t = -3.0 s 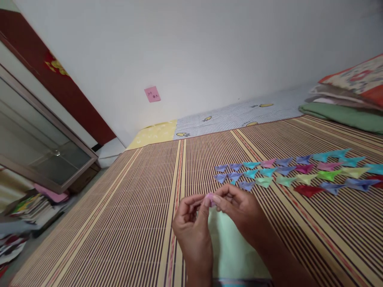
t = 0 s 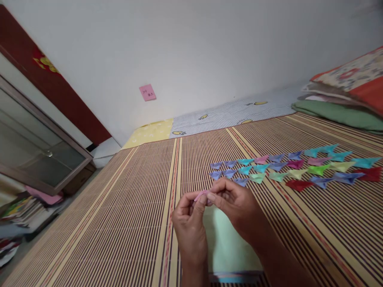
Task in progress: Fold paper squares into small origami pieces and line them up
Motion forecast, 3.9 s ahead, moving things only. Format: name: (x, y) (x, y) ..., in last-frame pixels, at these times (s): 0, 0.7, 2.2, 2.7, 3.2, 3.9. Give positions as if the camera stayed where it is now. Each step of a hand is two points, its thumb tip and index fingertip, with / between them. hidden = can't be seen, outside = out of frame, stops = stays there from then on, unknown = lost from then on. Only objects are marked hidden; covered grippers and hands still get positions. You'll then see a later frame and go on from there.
small pink origami piece: (203, 196) (213, 200) (205, 192) (202, 198) (206, 191) (204, 193)
left hand: (206, 194)/(207, 196) (212, 197)/(214, 202) (198, 192)/(202, 187) (198, 193)/(194, 194) (205, 197)/(204, 194) (203, 194)/(199, 194)
right hand: (208, 193)/(211, 196) (213, 195)/(213, 198) (215, 194)/(205, 197) (210, 199)/(201, 198) (211, 196)/(210, 200) (208, 195)/(212, 201)

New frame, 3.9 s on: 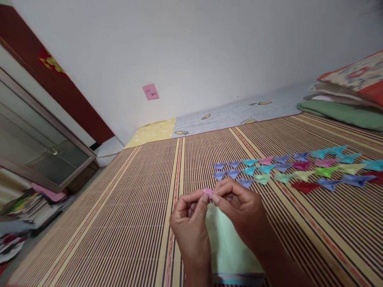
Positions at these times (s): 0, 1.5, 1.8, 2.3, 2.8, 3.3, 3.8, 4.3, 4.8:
small pink origami piece: (208, 193) (208, 192) (209, 194) (210, 192) (207, 190) (207, 194) (210, 199) (213, 203) (214, 205)
left hand: (207, 194)/(203, 194) (208, 193)/(210, 200) (210, 194)/(212, 201) (206, 193)/(212, 200) (202, 191)/(204, 185) (209, 195)/(202, 183) (211, 194)/(215, 200) (213, 196)/(218, 207) (218, 198)/(220, 206)
right hand: (212, 195)/(217, 202) (212, 194)/(214, 205) (214, 195)/(215, 207) (214, 193)/(216, 206) (215, 194)/(213, 201) (215, 194)/(210, 196) (218, 193)/(213, 196) (218, 196)/(219, 205) (221, 196)/(222, 204)

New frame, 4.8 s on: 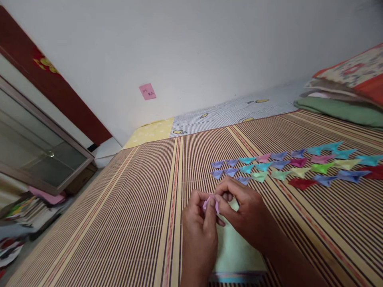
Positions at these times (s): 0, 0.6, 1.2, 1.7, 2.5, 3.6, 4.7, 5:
left hand: (215, 197)/(218, 206) (213, 195)/(214, 201) (213, 197)/(215, 200) (213, 199)/(210, 201) (207, 194)/(212, 200) (204, 194)/(207, 197) (209, 200)/(213, 204) (210, 201)/(216, 206)
right hand: (218, 195)/(219, 203) (221, 191)/(222, 198) (223, 191)/(221, 195) (217, 197)/(211, 199) (216, 195)/(216, 204) stops

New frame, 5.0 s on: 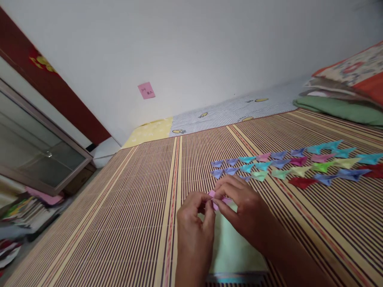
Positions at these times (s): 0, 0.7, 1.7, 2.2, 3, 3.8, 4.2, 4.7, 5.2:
small pink origami piece: (214, 199) (215, 203) (215, 198) (214, 196) (213, 196) (209, 199) (213, 196) (276, 179) (273, 185)
left hand: (210, 201)/(217, 206) (212, 202)/(221, 198) (211, 201)/(220, 208) (213, 200)/(221, 206) (209, 197)/(216, 200) (215, 201)/(206, 184) (204, 192)/(203, 194) (206, 193)/(205, 194) (211, 194)/(209, 196)
right hand: (217, 194)/(218, 203) (218, 197)/(216, 204) (224, 194)/(224, 198) (218, 193)/(221, 198) (223, 189)/(224, 195) (219, 196)/(213, 202) (219, 192)/(215, 199) (280, 174)/(279, 179) (274, 177)/(274, 180)

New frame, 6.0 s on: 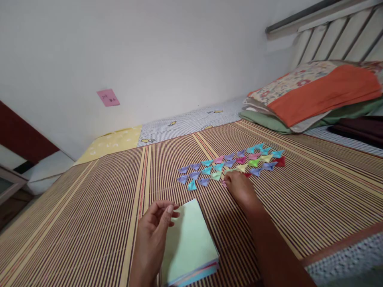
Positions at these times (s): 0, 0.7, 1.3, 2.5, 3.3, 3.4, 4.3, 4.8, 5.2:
pale green paper square: (187, 238) (187, 238) (187, 238) (187, 247) (189, 245) (184, 242) (181, 224) (186, 224) (191, 223)
pale yellow paper square: hidden hidden hidden hidden hidden hidden (178, 206) (188, 218) (182, 208)
left hand: (173, 203)/(174, 207) (173, 203)/(174, 207) (161, 204)/(163, 207) (167, 223)/(160, 216) (165, 217)/(161, 210) (162, 216)/(157, 207) (163, 208)/(164, 200) (172, 208)/(175, 212) (176, 230)/(177, 201)
right hand: (223, 180)/(224, 175) (223, 180)/(225, 175) (232, 175)/(230, 181) (204, 205)/(201, 209) (195, 196)/(193, 196) (192, 195)/(190, 194) (195, 192)/(193, 196) (195, 192)/(193, 195) (196, 191)/(194, 192)

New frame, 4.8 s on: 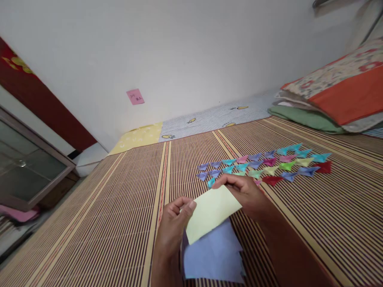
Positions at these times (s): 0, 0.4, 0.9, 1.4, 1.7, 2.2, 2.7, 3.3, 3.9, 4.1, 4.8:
pale green paper square: (212, 216) (217, 217) (216, 217) (214, 213) (210, 212) (225, 179) (214, 189) (207, 205) (206, 210) (201, 201) (211, 213)
pale yellow paper square: (212, 211) (206, 202) (205, 204) (197, 195) (193, 191) (197, 215) (213, 240) stops
left hand: (194, 201)/(196, 205) (199, 220)/(199, 195) (200, 216)/(197, 194) (195, 204)/(193, 193) (192, 198)/(193, 193) (189, 203)/(191, 202) (175, 196)/(178, 194) (193, 207)/(198, 207) (202, 207)/(200, 212) (196, 199)/(195, 203) (196, 203)/(200, 201)
right hand: (218, 188)/(215, 191) (218, 188)/(215, 188) (217, 188)/(213, 189) (218, 186)/(213, 190) (214, 191)/(210, 187) (237, 168)/(237, 167) (223, 176)/(223, 177) (225, 175)/(217, 176) (212, 190)/(211, 187) (209, 192)/(204, 185) (215, 194)/(209, 199)

